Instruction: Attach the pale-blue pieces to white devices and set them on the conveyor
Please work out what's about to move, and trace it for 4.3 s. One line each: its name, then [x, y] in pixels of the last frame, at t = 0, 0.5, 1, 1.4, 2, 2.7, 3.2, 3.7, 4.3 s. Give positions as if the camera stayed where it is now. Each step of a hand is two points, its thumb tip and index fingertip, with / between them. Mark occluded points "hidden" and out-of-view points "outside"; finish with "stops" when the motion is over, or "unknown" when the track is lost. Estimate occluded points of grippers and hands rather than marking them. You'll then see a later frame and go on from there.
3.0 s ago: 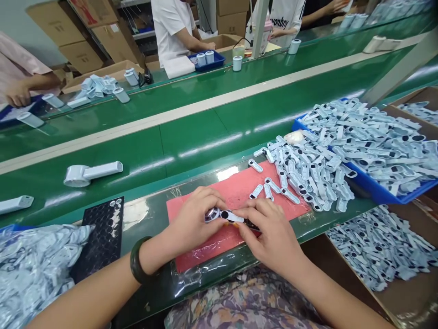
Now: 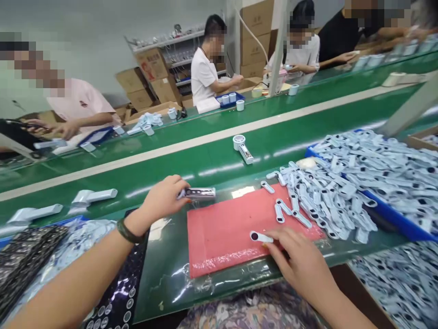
white handheld device: [197, 193] [240, 222] [246, 225] [254, 238] [262, 238] [227, 149] [255, 142] stops
white handheld device: [92, 197] [92, 197] [92, 197] [92, 197] [92, 197] [92, 197] [130, 186] [163, 177] [243, 221]
pale-blue piece with black spot: [261, 238] [249, 225] [250, 227] [251, 239] [255, 240] hidden hidden hidden hidden
pale-blue piece with black spot: hidden [281, 211] [281, 211] [281, 211] [281, 211] [265, 209] [262, 223] [264, 221] [255, 221]
left hand: [187, 199]/[188, 191] [249, 234]/[250, 217] [248, 230]/[249, 228] [246, 243]/[252, 236] [245, 243]/[250, 233] [213, 152]/[220, 143] unknown
right hand: [269, 244]/[264, 237] [255, 227]/[254, 228] [258, 229]/[253, 220] [256, 242]/[247, 228] [260, 244]/[252, 225] [267, 211]/[262, 202] [268, 227]/[261, 220] [271, 223]/[265, 219] [264, 226]/[258, 223]

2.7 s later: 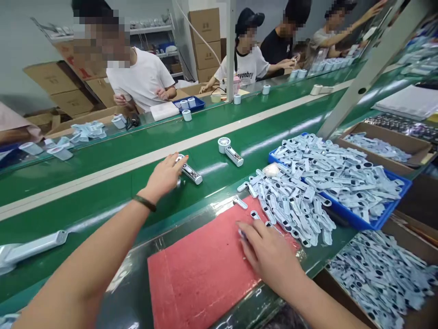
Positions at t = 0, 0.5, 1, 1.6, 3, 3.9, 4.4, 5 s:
white handheld device: [190, 171] [240, 159] stops
white handheld device: [31, 249] [66, 239] [101, 229] [223, 273] [236, 293] [182, 175] [188, 169] [188, 169]
white handheld device: outside outside outside outside outside outside [85, 264] [173, 234]
pale-blue piece with black spot: [243, 235] [243, 254] [244, 254] [235, 262] [233, 285] hidden hidden hidden
pale-blue piece with black spot: hidden [261, 221] [261, 221] [261, 221] [261, 221] [254, 216] [233, 252] [238, 259]
right hand: [245, 237]/[239, 228] [250, 257]/[241, 251] [252, 254]/[245, 250] [246, 268]/[239, 263] [237, 291]/[226, 272] [256, 219]/[255, 220] [231, 259]/[228, 245] [244, 272]/[227, 261]

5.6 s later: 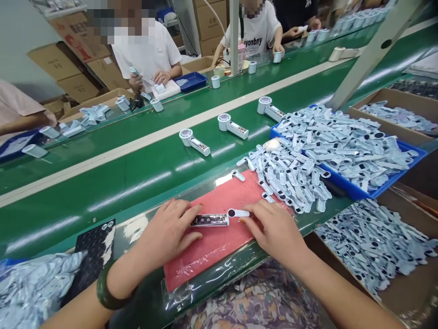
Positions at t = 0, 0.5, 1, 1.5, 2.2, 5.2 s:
white handheld device: [205, 220] [186, 227] [197, 240] [205, 241] [202, 244] [202, 134]
white handheld device: outside outside outside outside outside [193, 218]
pale-blue piece with black spot: [238, 213] [199, 222] [202, 239] [206, 239] [204, 241] hidden
pale-blue piece with black spot: [238, 175] [238, 175] [238, 175] [238, 175] [238, 175] [202, 213]
left hand: [202, 232]/[204, 210] [197, 229]/[199, 222] [199, 245]/[200, 234] [201, 245]/[205, 235] [199, 244]/[205, 234] [198, 219]/[204, 207]
right hand: [243, 216]/[242, 214] [204, 224]/[205, 225] [211, 236]/[199, 220] [211, 240]/[199, 227] [211, 240]/[199, 230] [206, 213]/[209, 218]

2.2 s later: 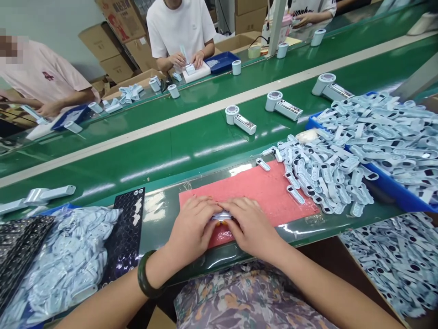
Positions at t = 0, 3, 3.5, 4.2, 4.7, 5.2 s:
white handheld device: [221, 218] [235, 111] stops
white handheld device: [49, 195] [211, 195] [220, 201] [233, 209] [233, 210] [234, 203]
pale-blue piece with black spot: [263, 164] [222, 191] [227, 198] [234, 207] [233, 209] [231, 201]
left hand: [216, 219]/[223, 211] [218, 196]/[225, 186] unknown
right hand: [227, 218]/[217, 206] [227, 192]/[228, 197] unknown

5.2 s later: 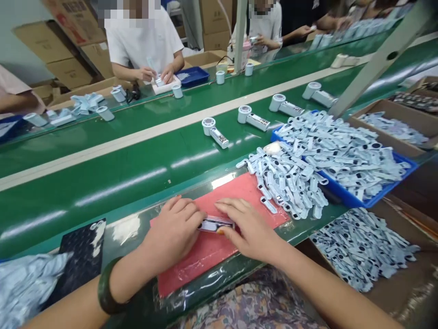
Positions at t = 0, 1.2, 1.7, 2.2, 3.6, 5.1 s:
white handheld device: [214, 225] [180, 138] stops
white handheld device: hidden hidden hidden [234, 217] [213, 246] [209, 224]
pale-blue piece with black spot: hidden hidden hidden [240, 197] [218, 239] [200, 221]

